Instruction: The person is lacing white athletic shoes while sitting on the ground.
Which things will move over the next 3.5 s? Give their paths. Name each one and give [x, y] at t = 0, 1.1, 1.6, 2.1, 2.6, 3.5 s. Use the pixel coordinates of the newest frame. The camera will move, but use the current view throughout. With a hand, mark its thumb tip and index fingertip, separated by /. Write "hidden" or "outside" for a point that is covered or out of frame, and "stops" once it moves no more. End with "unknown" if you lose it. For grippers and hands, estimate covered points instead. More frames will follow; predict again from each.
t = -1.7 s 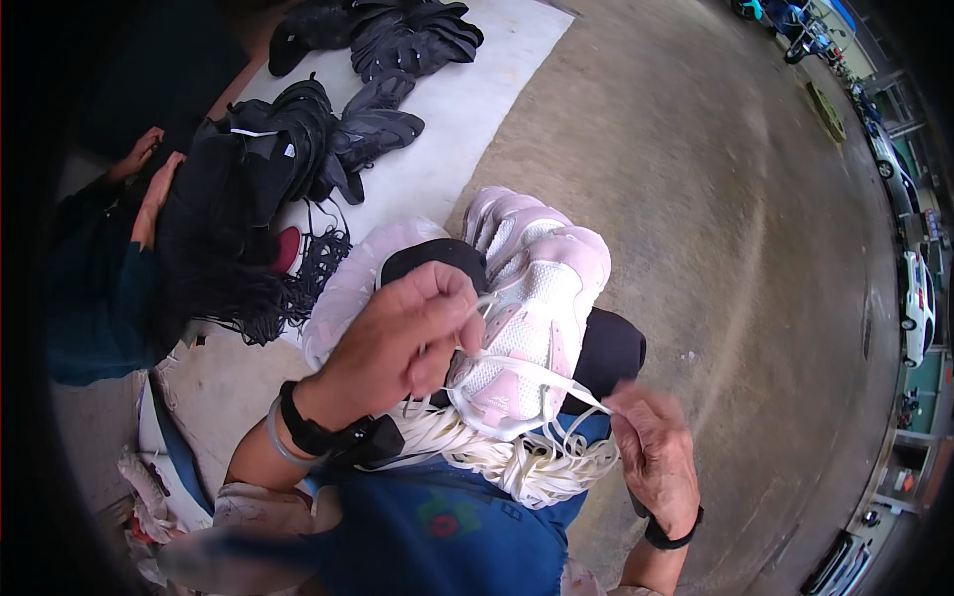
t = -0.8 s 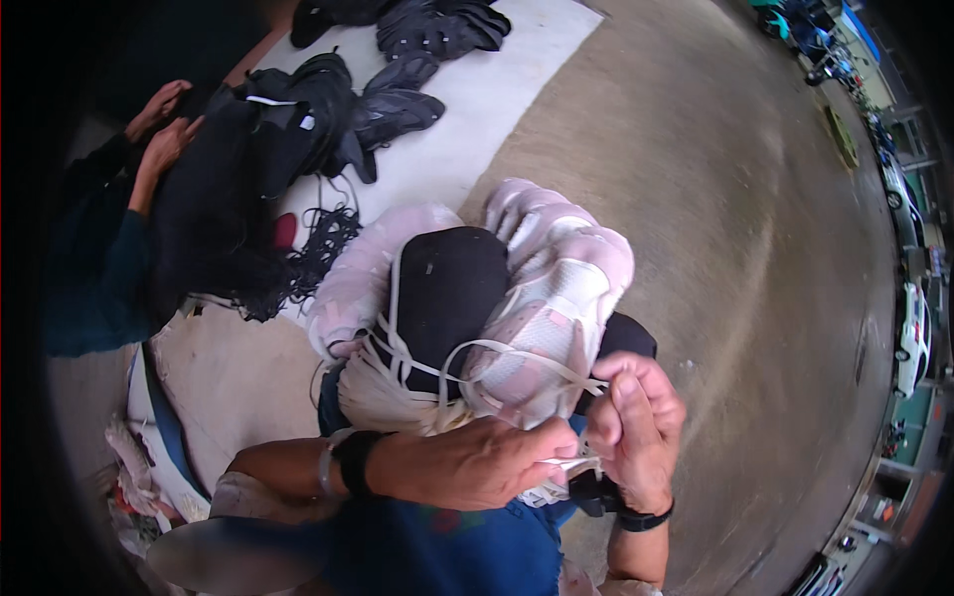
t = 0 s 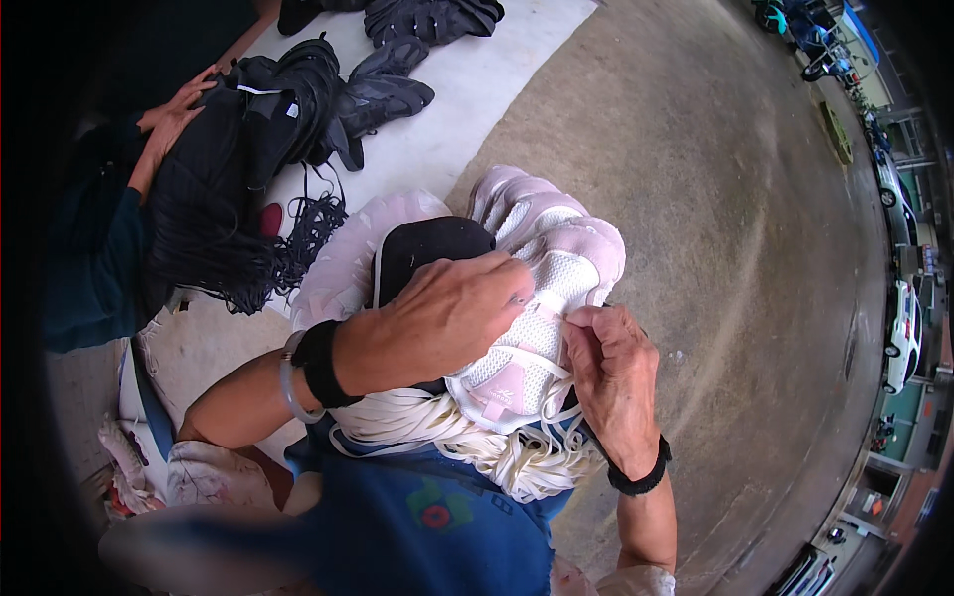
white shoelace: [540, 355] [532, 356] [531, 357] [525, 352] [530, 356] [490, 341]
left hand: [512, 307]/[515, 293] [522, 308]/[529, 302] [518, 311]/[525, 292] [523, 300]/[527, 290] [524, 306]/[525, 292] [490, 259]/[496, 251]
right hand: [575, 332]/[577, 318] [566, 329]/[577, 320] [563, 333]/[563, 317] [558, 327]/[561, 316] [562, 333]/[566, 320] [541, 314]/[538, 307]

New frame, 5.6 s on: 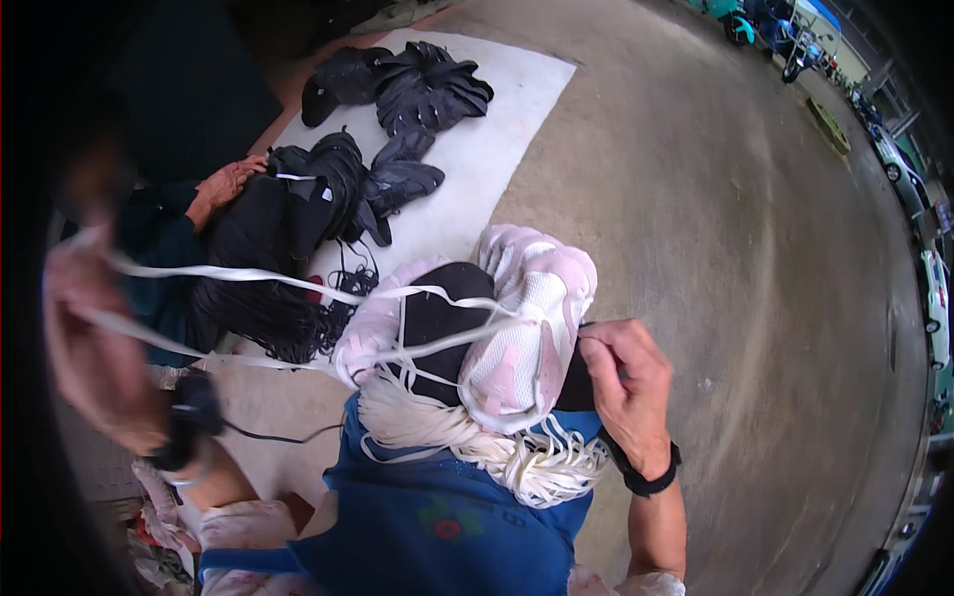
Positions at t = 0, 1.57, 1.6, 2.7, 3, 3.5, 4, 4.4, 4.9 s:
white shoelace: [477, 310] [536, 320] [537, 320] [537, 325] [537, 327] [542, 330] [535, 324] [501, 289] [498, 284]
left hand: [107, 283]/[117, 269] [463, 310]/[481, 303] [469, 316]/[488, 309] [499, 322]/[493, 319] [494, 325]/[485, 321] [498, 322]/[491, 319] [504, 320]/[502, 304] [520, 357]/[521, 299] [539, 348]/[524, 288]
right hand: [582, 349]/[585, 336] [653, 361]/[654, 340] [631, 362]/[628, 345] [570, 336]/[569, 331] [567, 336]/[567, 331] [571, 337]/[573, 336] [551, 354]/[570, 332] [560, 371]/[568, 334] [572, 360]/[571, 331]

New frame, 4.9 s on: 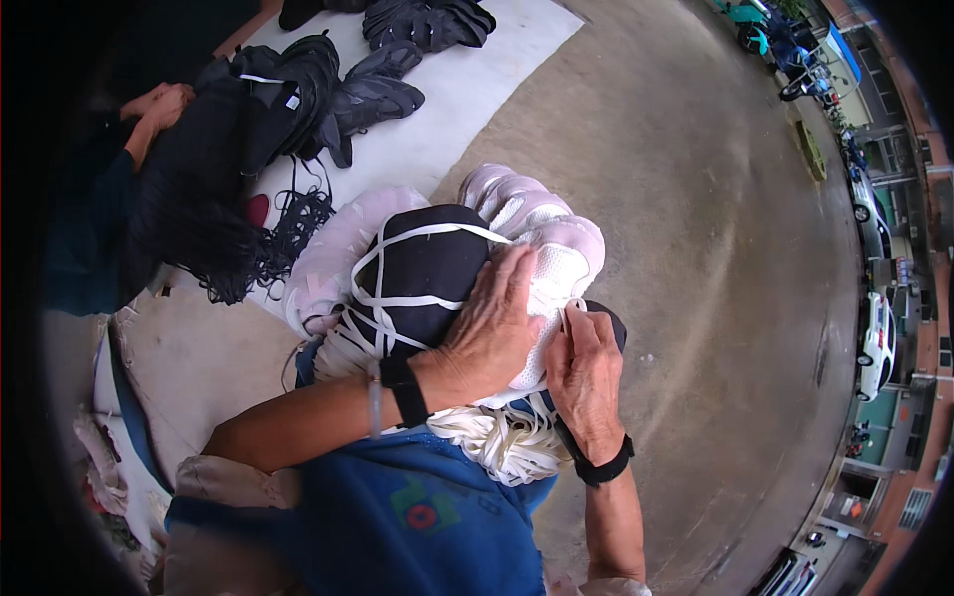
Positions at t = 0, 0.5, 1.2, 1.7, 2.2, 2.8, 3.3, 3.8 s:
white shoelace: [492, 237] [539, 295] [530, 287] [506, 250] [487, 242] [501, 249] [550, 303] [547, 327]
left hand: [530, 318]/[529, 250] [504, 315]/[517, 272] [504, 316]/[515, 263] [496, 313]/[508, 272] [499, 308]/[513, 280] [504, 314]/[517, 288] [480, 331]/[468, 326] [527, 460]/[544, 459]
right hand: [565, 337]/[569, 305] [567, 338]/[562, 309] [527, 346]/[531, 337] [524, 309]/[535, 310] [528, 298]/[540, 305] [522, 305]/[532, 303] [460, 417]/[464, 413] [591, 394]/[548, 406]

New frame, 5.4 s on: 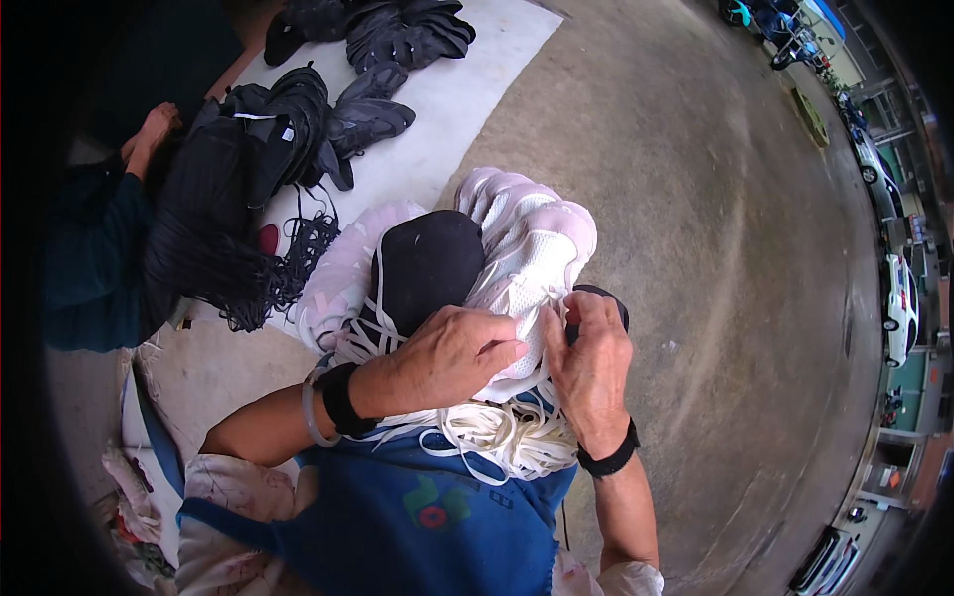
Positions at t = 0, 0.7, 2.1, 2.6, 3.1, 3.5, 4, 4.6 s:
white shoelace: [529, 295] [524, 295] [519, 315] [509, 323] [520, 311] [522, 302] [525, 292] [529, 296]
left hand: [521, 352]/[500, 349] [461, 379]/[456, 377] [516, 467]/[496, 458] [475, 330]/[491, 350] [494, 331]/[508, 359] [483, 377]/[481, 383] [243, 312]/[256, 318] [218, 293]/[237, 273]
right hand: [559, 312]/[570, 307] [539, 333]/[557, 311] [494, 377]/[492, 361] [480, 401]/[462, 396] [515, 405]/[517, 384] [498, 360]/[500, 358] [641, 326]/[632, 347] [651, 337]/[649, 366]

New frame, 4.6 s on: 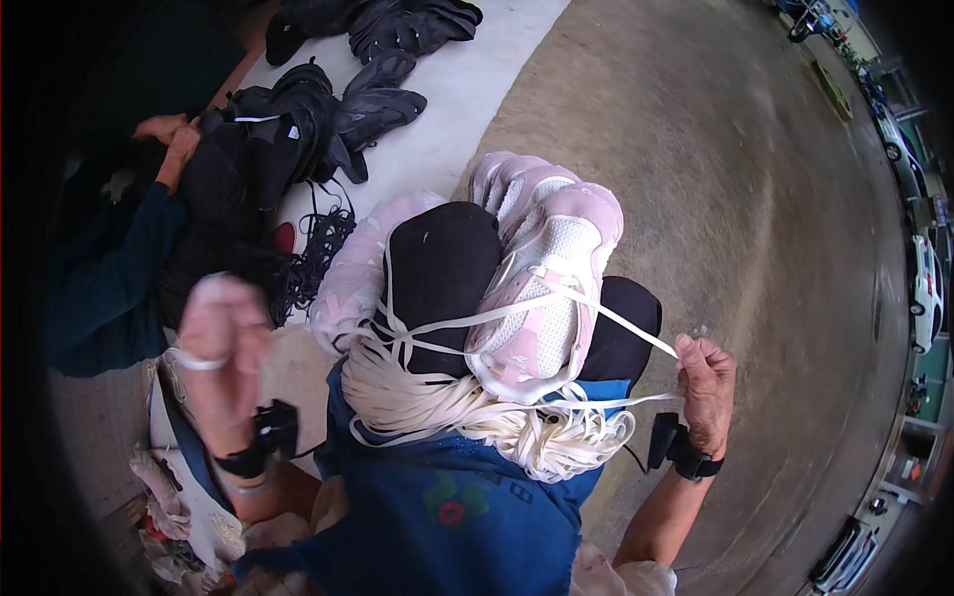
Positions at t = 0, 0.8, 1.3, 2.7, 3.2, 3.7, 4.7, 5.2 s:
left hand: [216, 310]/[236, 286] [485, 318]/[477, 311] [453, 288]/[442, 288] [465, 345]/[475, 329] [461, 345]/[469, 339] [470, 329]/[468, 333] [482, 298]/[486, 289] [488, 286]/[488, 280]
right hand: [683, 334]/[681, 365] [598, 321]/[599, 305] [613, 332]/[616, 332] [640, 361]/[641, 349] [627, 333]/[628, 327] [614, 329]/[616, 323] [592, 311]/[597, 307] [585, 325]/[593, 295]

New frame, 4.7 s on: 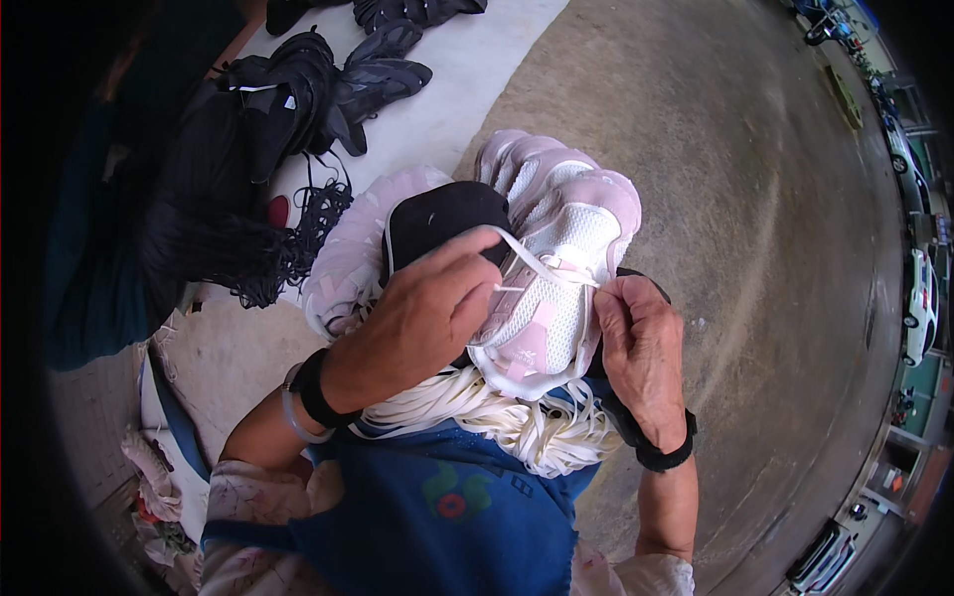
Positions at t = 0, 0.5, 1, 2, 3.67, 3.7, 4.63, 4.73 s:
left hand: [489, 289]/[494, 279] [495, 277]/[495, 269] [522, 257]/[513, 254] [520, 254]/[513, 251] [505, 307]/[518, 266] [504, 308]/[517, 265] [505, 313]/[478, 318] [502, 329]/[480, 361]
right hand: [602, 306]/[607, 302] [594, 320]/[605, 290] [599, 328]/[591, 295] [536, 297]/[543, 278] [526, 304]/[536, 292] [526, 310]/[535, 297] [571, 339]/[558, 340] [571, 392]/[548, 391]

